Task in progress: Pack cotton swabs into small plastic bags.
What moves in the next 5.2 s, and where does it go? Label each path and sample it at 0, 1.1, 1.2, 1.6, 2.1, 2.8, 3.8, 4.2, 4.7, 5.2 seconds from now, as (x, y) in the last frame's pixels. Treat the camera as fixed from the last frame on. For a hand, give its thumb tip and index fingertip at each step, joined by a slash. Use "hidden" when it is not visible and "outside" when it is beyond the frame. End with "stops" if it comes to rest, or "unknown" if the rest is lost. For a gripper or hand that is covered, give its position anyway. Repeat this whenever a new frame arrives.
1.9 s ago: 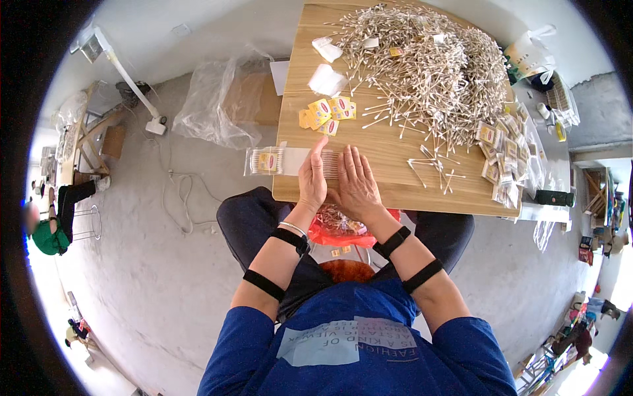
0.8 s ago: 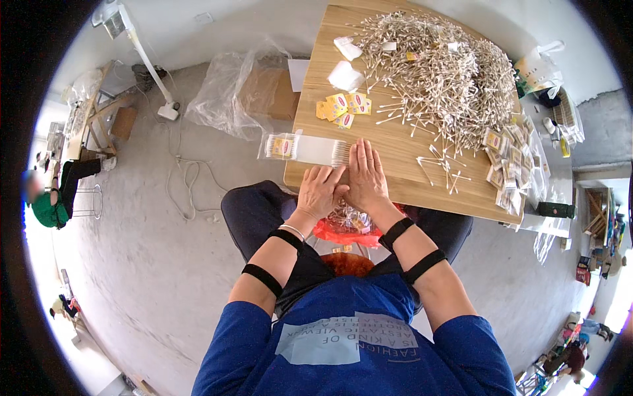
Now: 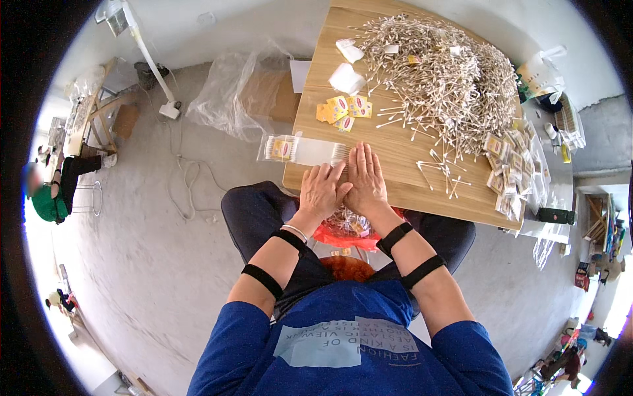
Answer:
row of cotton swabs: (343, 154) (345, 158) (346, 157) (343, 155) (342, 153) (343, 156) (327, 156) stops
left hand: (352, 184)/(344, 160) (361, 186)/(348, 158) (361, 184)/(348, 156) (358, 179)/(347, 152) (352, 176)/(344, 152) (340, 171)/(343, 148) (309, 139)/(320, 127) (306, 137)/(318, 125) (282, 135)/(290, 120) (292, 147)/(290, 137)
right hand: (346, 181)/(354, 148) (349, 182)/(360, 152) (348, 182)/(359, 152) (345, 179)/(357, 151) (345, 177)/(356, 149) (335, 184)/(354, 152) (318, 178)/(340, 149) stops

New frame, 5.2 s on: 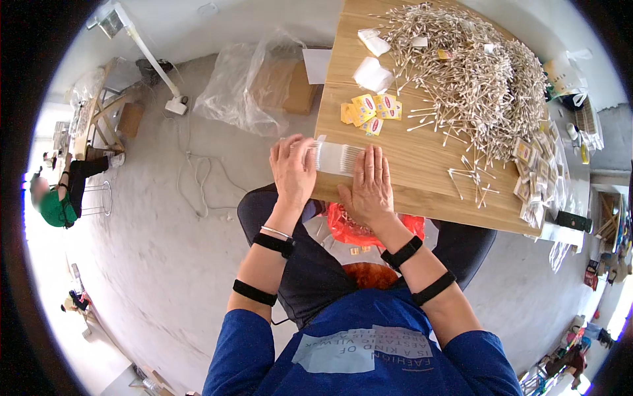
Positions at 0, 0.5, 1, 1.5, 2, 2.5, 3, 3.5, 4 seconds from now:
row of cotton swabs: (352, 161) (351, 162) (348, 161) (349, 160) (351, 160) (358, 161) (357, 160) (368, 170) hidden
single cotton swab: hidden hidden hidden hidden hidden hidden hidden (385, 158) (436, 203)
left hand: (312, 152)/(309, 140) (338, 156)/(333, 155) (334, 156)/(330, 156) (333, 153)/(328, 151) (339, 175)/(338, 166) (344, 180)/(347, 165) (347, 178)/(349, 165) (367, 165)/(362, 155) (440, 214)/(435, 205)

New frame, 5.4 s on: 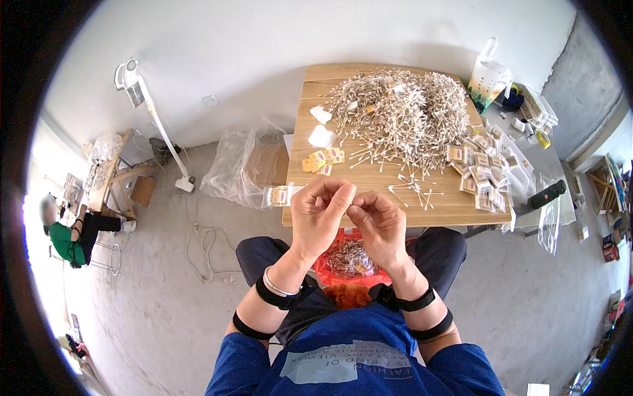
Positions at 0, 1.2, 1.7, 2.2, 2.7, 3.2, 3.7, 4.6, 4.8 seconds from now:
left hand: (344, 186)/(351, 190) (334, 183)/(344, 187) (337, 185)/(351, 192) (329, 183)/(349, 190) (340, 189)/(348, 197) (317, 174)/(345, 193) (336, 187)/(352, 193) (338, 196)/(349, 196) (337, 194)/(347, 190)

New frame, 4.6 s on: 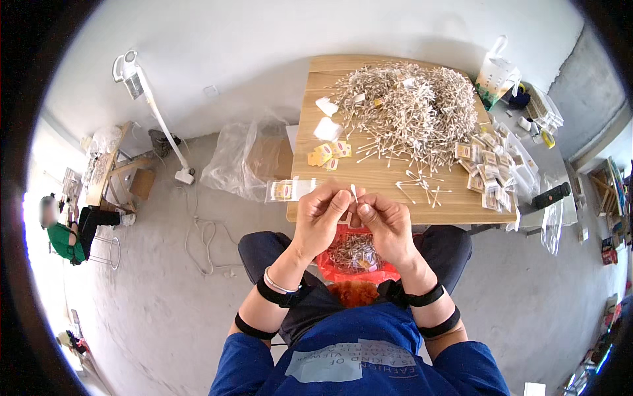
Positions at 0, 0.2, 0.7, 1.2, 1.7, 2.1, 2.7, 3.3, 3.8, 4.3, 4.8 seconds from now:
single cotton swab: (355, 197) (354, 197) (353, 201) (356, 200) (349, 199) (350, 201) (349, 202) (340, 207) (326, 199) hidden hidden
left hand: (350, 195)/(361, 195) (349, 193)/(358, 188) (349, 193)/(352, 189) (353, 200)/(353, 194) (343, 189)/(349, 190) (340, 190)/(350, 193) (338, 186)/(356, 194) (332, 195)/(340, 195) (305, 203)/(304, 199) (300, 179)/(305, 172) (301, 180)/(308, 172)
right hand: (358, 207)/(349, 210) (358, 207)/(349, 210) (359, 203)/(362, 193) (361, 198)/(366, 194) (356, 219)/(363, 218) (357, 214)/(363, 212) (354, 215)/(353, 213) (346, 215)/(344, 213) (335, 204)/(336, 201) (332, 194)/(331, 185) (327, 198)/(323, 180)

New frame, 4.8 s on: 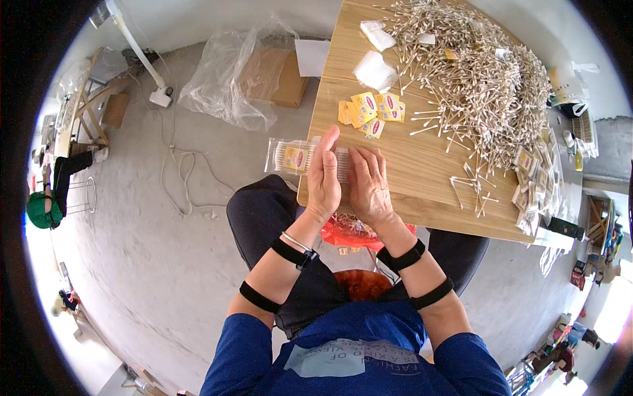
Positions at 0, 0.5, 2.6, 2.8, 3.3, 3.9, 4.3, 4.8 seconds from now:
row of cotton swabs: (344, 165) (349, 166) (346, 161) (346, 162) (346, 160) (349, 164) (349, 164) (331, 162)
left hand: (329, 151)/(335, 130) (327, 151)/(339, 132) (355, 195)/(346, 167) (355, 193)/(345, 166) (355, 190)/(343, 163) (345, 179)/(343, 154) (341, 177)/(342, 152) (297, 154)/(290, 130)
right hand: (356, 172)/(355, 148) (368, 162)/(368, 141) (345, 188)/(357, 152) (346, 187)/(357, 151) (345, 185)/(355, 152) (341, 187)/(357, 152) (341, 187)/(354, 153) (325, 189)/(341, 152)

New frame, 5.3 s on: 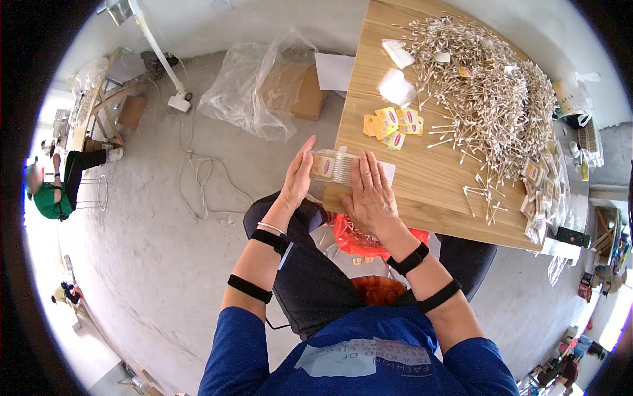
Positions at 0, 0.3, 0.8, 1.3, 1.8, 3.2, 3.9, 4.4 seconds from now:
row of cotton swabs: (346, 169) (347, 169) (353, 168) (340, 166) (339, 164) (325, 161) (321, 159) (317, 161)
left hand: (308, 150)/(314, 137) (307, 150)/(316, 137) (307, 148)/(315, 135) (305, 150)/(315, 134) (296, 152)/(316, 136) (290, 151)/(292, 155) (319, 150)/(318, 151) (318, 162)/(316, 160)
right hand: (343, 196)/(359, 159) (339, 194)/(353, 157) (346, 181)/(372, 152) (326, 185)/(350, 151) (354, 163)/(371, 138) (320, 185)/(337, 149) stops

